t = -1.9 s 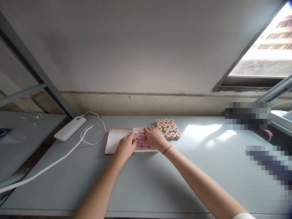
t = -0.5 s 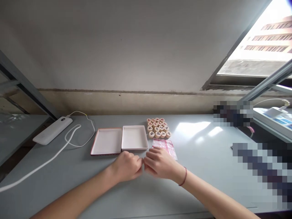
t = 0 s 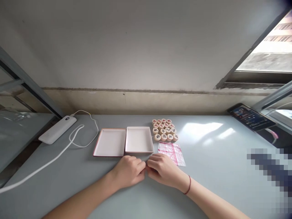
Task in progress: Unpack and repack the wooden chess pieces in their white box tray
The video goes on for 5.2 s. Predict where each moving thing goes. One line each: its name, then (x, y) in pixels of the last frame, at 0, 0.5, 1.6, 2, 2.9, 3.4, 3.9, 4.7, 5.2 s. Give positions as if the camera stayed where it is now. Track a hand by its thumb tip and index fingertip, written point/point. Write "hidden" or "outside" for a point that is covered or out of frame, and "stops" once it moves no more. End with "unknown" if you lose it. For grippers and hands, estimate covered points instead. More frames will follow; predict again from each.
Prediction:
white box tray: (139, 141) (139, 141) (139, 141) (139, 141) (139, 141) (141, 151) stops
folded red-lined chess board sheet: (172, 154) (172, 154) (172, 154) (172, 154) (167, 153) (156, 155) (137, 157) (140, 155) (140, 152)
left hand: (141, 169)/(139, 171) (142, 169)/(138, 172) (142, 168)/(138, 171) (141, 168)/(138, 171) (131, 151)/(133, 151) (134, 165)/(134, 158) (132, 168)/(131, 144) (132, 170)/(132, 138) (132, 169)/(132, 138)
right hand: (150, 167)/(154, 174) (149, 166)/(155, 174) (148, 165)/(154, 173) (149, 165)/(154, 173) (172, 156)/(169, 158) (161, 155)/(160, 159) (138, 156)/(139, 155) (142, 144)/(139, 145) (142, 143)/(139, 140)

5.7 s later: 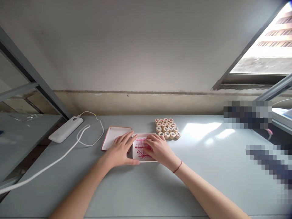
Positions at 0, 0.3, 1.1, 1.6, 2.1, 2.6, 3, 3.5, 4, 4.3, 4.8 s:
round wooden chess piece: (157, 120) (157, 120) (157, 120) (157, 120) (157, 120) (156, 119) (154, 119) (144, 131) (138, 140) (136, 139) (138, 141)
round wooden chess piece: hidden hidden hidden hidden hidden hidden (154, 122) (147, 132) (150, 135) (141, 139) (139, 140)
left hand: (138, 163)/(137, 136) (137, 163)/(138, 136) (140, 166)/(142, 140) (150, 174)/(149, 154) (127, 141)/(127, 133) (147, 163)/(148, 163) (146, 161)/(148, 162) (147, 141)/(147, 128) (138, 141)/(139, 141) (134, 141)/(138, 134) (136, 144)/(140, 133)
right hand: (144, 147)/(145, 146) (144, 146)/(143, 141) (167, 126)/(164, 126) (166, 124)/(164, 125) (163, 127)/(161, 127) (157, 121)/(157, 117) (156, 122)/(153, 121) (145, 134)/(145, 130) (148, 137)/(147, 134) (144, 142)/(139, 138) (142, 143)/(140, 142)

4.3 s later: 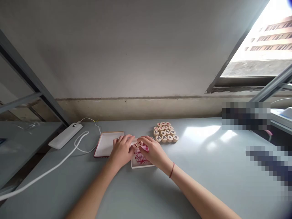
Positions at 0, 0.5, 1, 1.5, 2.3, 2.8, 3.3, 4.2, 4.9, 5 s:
round wooden chess piece: (159, 124) (159, 124) (159, 124) (158, 123) (157, 122) (143, 142) (141, 146) (139, 146) (141, 147) (141, 147)
round wooden chess piece: hidden hidden hidden hidden (157, 124) (145, 143) (150, 142) (142, 145) hidden hidden
left hand: (132, 146)/(136, 138) (134, 149)/(137, 138) (135, 147)/(137, 141) (138, 147)/(136, 139) (137, 146)/(136, 141) (143, 148)/(144, 138) (140, 146)/(141, 148) (136, 150)/(140, 142) (143, 152)/(143, 144) (143, 152)/(143, 144)
right hand: (141, 146)/(136, 142) (140, 147)/(137, 146) (146, 141)/(142, 140) (160, 124)/(157, 121) (158, 126)/(155, 123) (142, 146)/(141, 142) (149, 144)/(146, 141) (144, 147)/(141, 147) (165, 123)/(163, 121) (164, 122)/(163, 118)

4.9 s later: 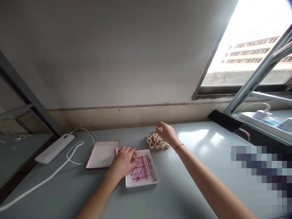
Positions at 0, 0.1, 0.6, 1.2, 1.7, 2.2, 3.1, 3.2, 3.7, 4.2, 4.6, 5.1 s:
round wooden chess piece: (155, 129) (155, 129) (154, 128) (144, 152) (142, 157) (142, 155) (140, 158) stops
round wooden chess piece: hidden hidden (155, 131) (146, 152) (148, 152) (144, 155) hidden hidden hidden hidden hidden hidden
round wooden chess piece: (161, 130) (161, 130) (161, 130) (161, 130) (161, 130) (161, 130) (162, 129) (162, 128) (146, 153) (147, 156) stops
round wooden chess piece: hidden hidden hidden hidden hidden hidden (162, 131) (162, 130) (148, 153) (153, 150) (151, 151) (151, 151)
left hand: (138, 160)/(137, 152) (137, 161)/(137, 152) (139, 162)/(138, 152) (143, 158)/(146, 150) (143, 160)/(143, 155) (140, 162)/(144, 154) (141, 162)/(143, 156) (141, 162)/(143, 156) (146, 160)/(148, 149) (148, 161)/(148, 161) stops
right hand: (157, 130)/(156, 128) (156, 129)/(155, 126) (154, 131)/(153, 129) (145, 150)/(146, 149) (148, 155)/(144, 151) (146, 158)/(144, 159) (158, 130)/(161, 130) (159, 129)/(160, 129) (145, 156)/(145, 155) (152, 153)/(150, 150) (151, 154)/(148, 151) (151, 156)/(148, 151)

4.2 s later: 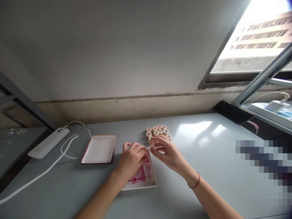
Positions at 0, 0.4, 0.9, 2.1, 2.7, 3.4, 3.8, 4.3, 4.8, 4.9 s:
round wooden chess piece: (152, 145) (150, 147) (150, 147) (147, 153) hidden hidden hidden hidden hidden hidden
round wooden chess piece: (149, 130) (149, 130) (149, 130) (149, 130) (145, 131) (141, 132) (136, 144) (130, 160) (126, 157) (126, 156)
round wooden chess piece: hidden hidden hidden hidden (145, 134) (142, 134) (139, 145) (142, 147) (131, 162) (131, 164)
left hand: (146, 156)/(146, 157) (147, 154)/(146, 157) (145, 154)/(146, 156) (128, 156)/(132, 153) (132, 150)/(131, 147) (133, 150)/(132, 138) (134, 150)/(138, 144) (129, 163)/(130, 163) (124, 166)/(128, 160) (124, 165)/(129, 156)
right hand: (150, 149)/(149, 146) (150, 151)/(147, 147) (149, 152)/(146, 147) (148, 155)/(146, 155) (145, 132)/(146, 129) (140, 132)/(139, 132) (138, 146)/(138, 142) (140, 148)/(139, 144) (137, 164)/(130, 160) (136, 166)/(129, 166)

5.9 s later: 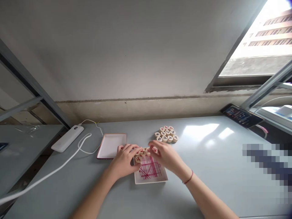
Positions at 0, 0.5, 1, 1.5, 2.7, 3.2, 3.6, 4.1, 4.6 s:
round wooden chess piece: (162, 129) (159, 127) (160, 126) (145, 149) (143, 158) (142, 159) hidden hidden hidden
round wooden chess piece: hidden (159, 130) (160, 129) (149, 148) (148, 161) (145, 159) stops
left hand: (138, 162)/(143, 150) (139, 164)/(142, 150) (141, 165)/(142, 150) (148, 153)/(150, 142) (142, 166)/(149, 149) (141, 165)/(149, 149) (141, 162)/(149, 151) (142, 162)/(149, 159) (143, 163)/(151, 156)
right hand: (152, 149)/(148, 147) (158, 130)/(158, 128) (161, 130)/(159, 128) (146, 151)/(144, 146) (149, 163)/(147, 165) (149, 161)/(146, 163) (149, 162)/(144, 164) (157, 147)/(153, 149) (167, 126)/(166, 124)

